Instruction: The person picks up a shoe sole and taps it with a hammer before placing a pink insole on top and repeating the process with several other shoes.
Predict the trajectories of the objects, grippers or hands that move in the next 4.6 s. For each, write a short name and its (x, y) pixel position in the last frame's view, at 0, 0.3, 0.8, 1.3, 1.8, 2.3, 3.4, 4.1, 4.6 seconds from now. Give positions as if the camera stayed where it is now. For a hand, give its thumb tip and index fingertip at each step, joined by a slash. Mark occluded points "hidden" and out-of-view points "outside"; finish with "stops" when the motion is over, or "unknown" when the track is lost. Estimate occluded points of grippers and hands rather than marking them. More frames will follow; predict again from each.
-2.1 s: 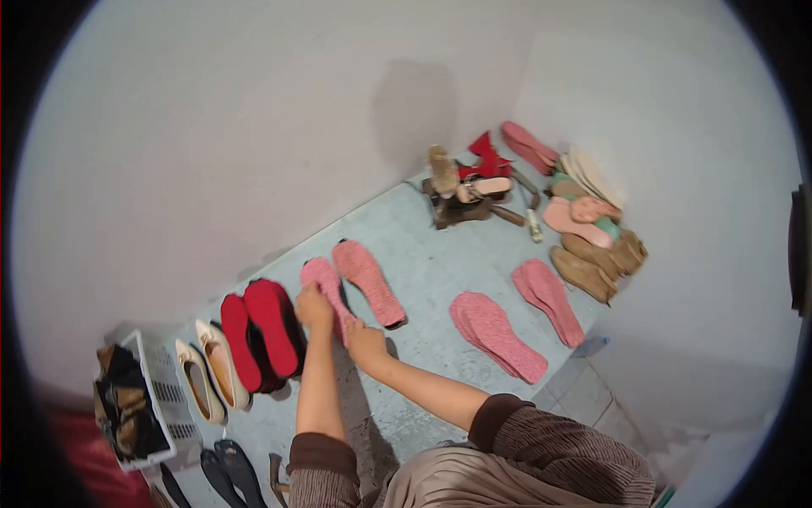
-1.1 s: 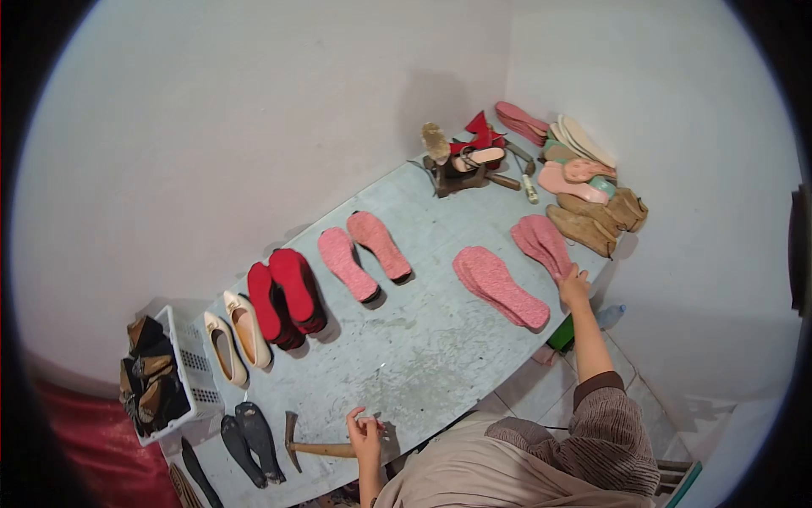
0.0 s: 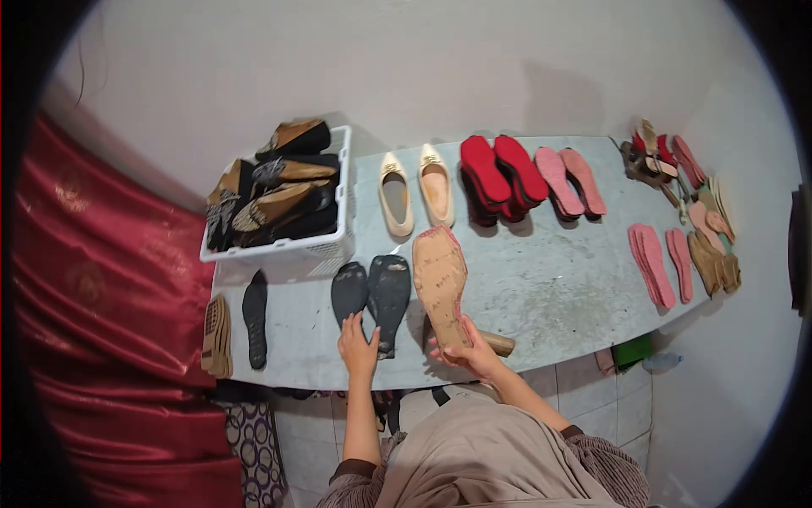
pink insole with tan underside: (440, 287) (430, 287) (412, 286) (421, 295) (433, 296) (429, 300) (419, 303) (456, 283) (461, 264)
black treaded sole with red logo: (255, 319) (255, 319) (255, 319) (255, 319) (255, 319) (255, 319) (289, 315) (430, 297) (439, 301)
left hand: (378, 330)/(359, 315) (367, 329)/(350, 317) (349, 328)/(336, 317) (353, 328)/(342, 311) (360, 323)/(349, 307) (358, 327)/(351, 313) (281, 335)/(282, 323) (414, 326)/(407, 308) (429, 331)/(419, 312)
right hand: (446, 345)/(446, 315) (437, 331)/(436, 312) (428, 320)/(424, 311) (433, 323)/(429, 308) (438, 329)/(443, 301) (437, 332)/(441, 304) (430, 334)/(433, 309) (444, 327)/(446, 308) (445, 323)/(441, 306)

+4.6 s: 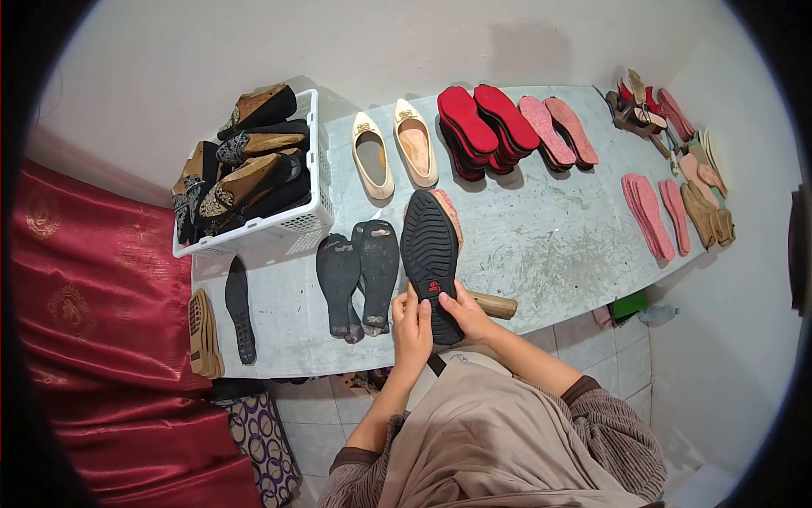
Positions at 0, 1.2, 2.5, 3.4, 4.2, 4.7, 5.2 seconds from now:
wooden-handled hammer: (480, 302) (454, 272) (386, 293) (397, 305) (396, 323) (388, 285) (392, 325)
pink insole with tan underside: (453, 222) (358, 257) (370, 249) (362, 258) (361, 256) (352, 252) (351, 251)
black treaded sole with red logo: (431, 265) (369, 304) (376, 304) (370, 309) (369, 307) (366, 311) (366, 304)
left hand: (424, 301)/(411, 280) (337, 302)/(379, 289) (343, 298)/(373, 285) (339, 305)/(374, 287) (333, 309)/(364, 290) (325, 312)/(374, 291) (330, 313)/(360, 289)
right hand: (441, 291)/(434, 271) (442, 288)/(455, 281) (394, 323)/(392, 311) (396, 324)/(394, 310) (397, 330)/(395, 317) (398, 293)/(395, 297) (394, 331)/(386, 318)

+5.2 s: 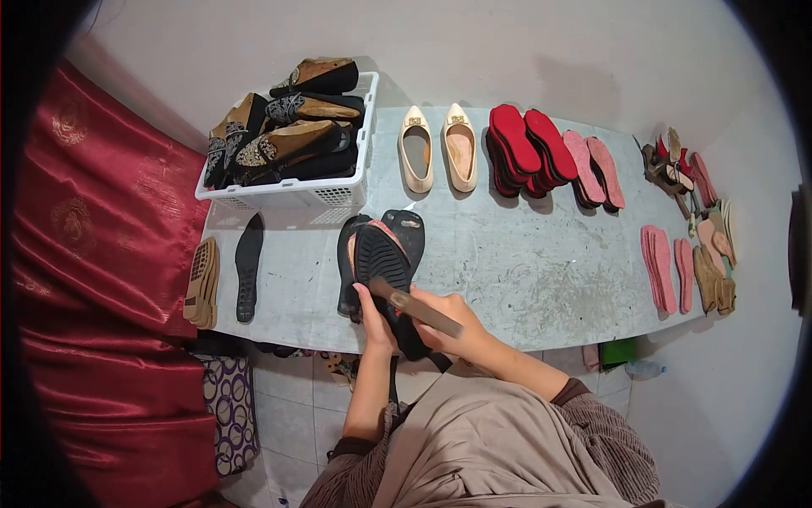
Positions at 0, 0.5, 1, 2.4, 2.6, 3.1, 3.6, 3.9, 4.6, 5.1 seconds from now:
wooden-handled hammer: (416, 309) (434, 300) (422, 324) (419, 322) (429, 329) (429, 328) (421, 336) (424, 339) (422, 329) (435, 326)
pink insole with tan underside: (387, 231) (385, 233) (381, 237) (364, 231) (357, 233) (343, 236) (330, 235) (324, 237) (286, 251) (294, 247)
black treaded sole with red logo: (390, 286) (389, 289) (382, 285) (373, 286) (369, 287) (360, 289) (352, 288) (346, 291) (326, 295) (332, 291)
left hand: (352, 285)/(384, 271) (349, 285)/(403, 285) (342, 286)/(389, 279) (335, 283)/(381, 269) (334, 284)/(389, 275) (322, 290)/(372, 275) (314, 284)/(361, 271) (310, 287)/(355, 274) (287, 300)/(326, 280) (292, 296)/(332, 273)
right hand: (414, 316)/(411, 302) (423, 306)/(420, 302) (414, 327)/(410, 315) (419, 324)/(420, 321) (419, 333)/(421, 330) (418, 337)/(418, 332) (422, 344)/(415, 331) (423, 347)/(414, 334) (426, 339)/(418, 329) (437, 338)/(425, 331)

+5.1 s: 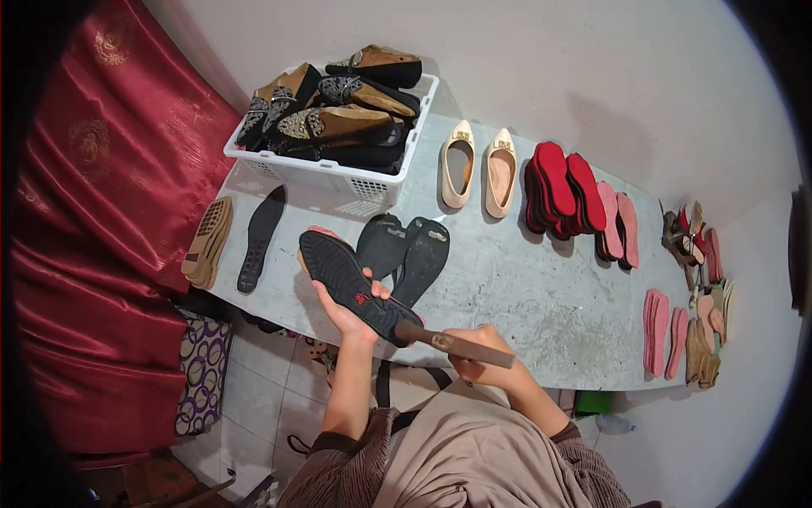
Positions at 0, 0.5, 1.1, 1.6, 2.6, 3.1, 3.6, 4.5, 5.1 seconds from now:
wooden-handled hammer: (453, 345) (453, 351) (439, 330) (454, 280) (446, 352) (449, 298) (441, 345) (455, 359) (461, 312)
pink insole with tan underside: (325, 232) (339, 232) (397, 232) (430, 239) (398, 233) (412, 235) (388, 223) (337, 236) (405, 235)
black treaded sole with red logo: (354, 287) (362, 289) (396, 295) (415, 300) (396, 294) (405, 295) (391, 286) (361, 293) (399, 298)
left hand: (310, 282)/(358, 268) (317, 281)/(367, 273) (355, 282)/(407, 282) (376, 282)/(431, 293) (356, 278)/(414, 287) (367, 276)/(420, 281) (351, 275)/(409, 282) (317, 290)/(367, 277) (356, 288)/(415, 287)
right hand: (452, 357)/(442, 348) (455, 368)/(444, 358) (435, 335)/(426, 322) (450, 292)/(444, 284) (444, 348)/(445, 350) (448, 305)/(438, 301) (439, 354)/(442, 347) (457, 365)/(451, 361) (444, 316)/(443, 312)

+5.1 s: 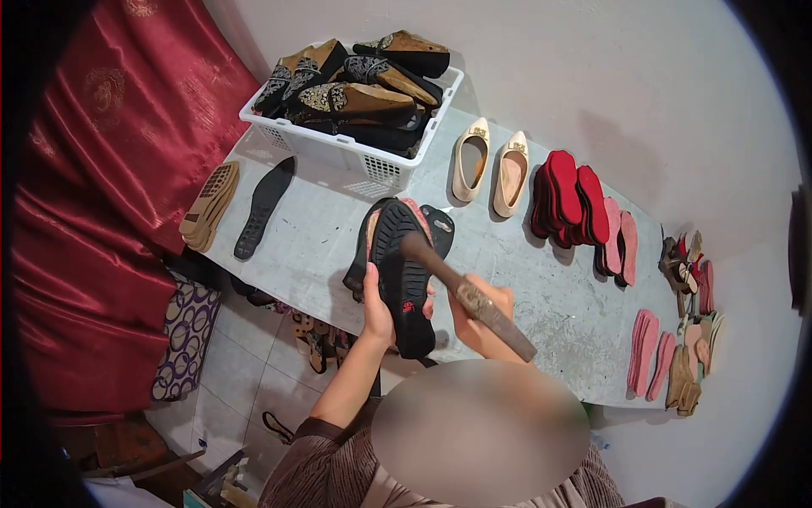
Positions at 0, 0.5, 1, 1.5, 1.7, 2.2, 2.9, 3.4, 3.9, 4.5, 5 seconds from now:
wooden-handled hammer: (469, 296) (450, 313) (456, 323) (470, 262) (460, 276) (452, 337) (493, 314) stops
pink insole with tan underside: (417, 216) (422, 215) (403, 209) (380, 229) (418, 215) (365, 210) (385, 210) (399, 210) (446, 226) (528, 264) (626, 341)
black treaded sole with red logo: (403, 278) (406, 275) (392, 273) (406, 277) (402, 277) (368, 268) (386, 272) (404, 276) (442, 286) (528, 315) (635, 336)
left hand: (362, 263)/(421, 269) (355, 257)/(413, 259) (352, 260)/(409, 270) (364, 257)/(424, 273) (364, 257)/(420, 268) (331, 255)/(385, 259) (352, 255)/(401, 259) (387, 256)/(418, 259) (434, 281)/(459, 284) (508, 280)/(505, 263) (598, 322)/(608, 312)
right hand: (450, 300)/(449, 296) (441, 313)/(439, 302) (446, 330)/(446, 321) (454, 263)/(455, 257) (450, 278)/(447, 273) (452, 347)/(450, 341) (474, 307)/(484, 296) (436, 333)/(436, 308) (451, 339)/(463, 320) (533, 375)/(557, 333) (648, 370)/(664, 349)

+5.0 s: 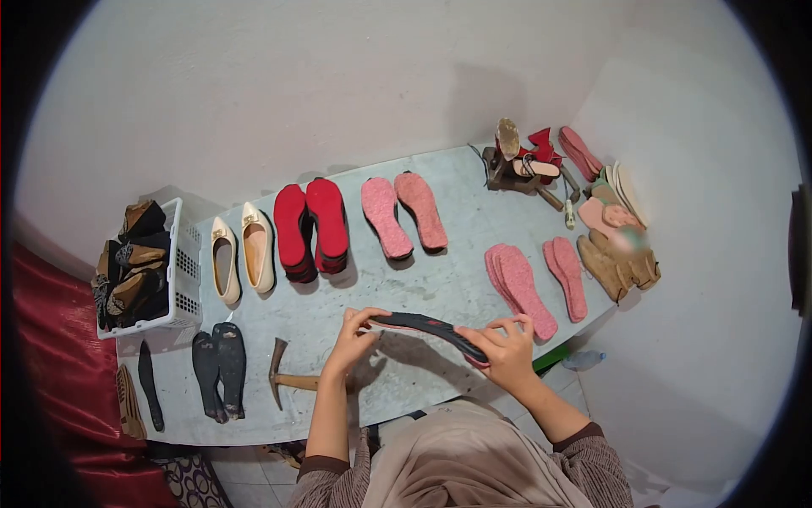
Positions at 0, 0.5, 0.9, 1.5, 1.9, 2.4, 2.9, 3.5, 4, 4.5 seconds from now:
pink insole with tan underside: (425, 335) (444, 253) (428, 203) (428, 208) (422, 205) stops
black treaded sole with red logo: (429, 325) (460, 244) (441, 204) (440, 210) (442, 238) hidden hidden hidden hidden hidden
pink insole with tan underside: (523, 290) (523, 290) (523, 290) (523, 290) (523, 290) (524, 282) (520, 287) (277, 328) (289, 346) (250, 347)
left hand: (377, 338)/(385, 319) (408, 235)/(397, 221) (412, 168)/(412, 156) (416, 174)/(417, 172) (425, 264)/(423, 253) (390, 356)/(388, 344) (295, 394)/(291, 387) (166, 409)/(160, 403) (160, 406)/(148, 399) (145, 409)/(151, 398)
right hand: (468, 356)/(462, 328) (481, 275)/(483, 265) (436, 229)/(447, 215) (434, 226)/(432, 212) (495, 271)/(511, 242) (524, 306)/(542, 279) (520, 291)/(527, 270) (263, 342)/(274, 356) (276, 358)/(286, 370) (248, 344)/(240, 361)

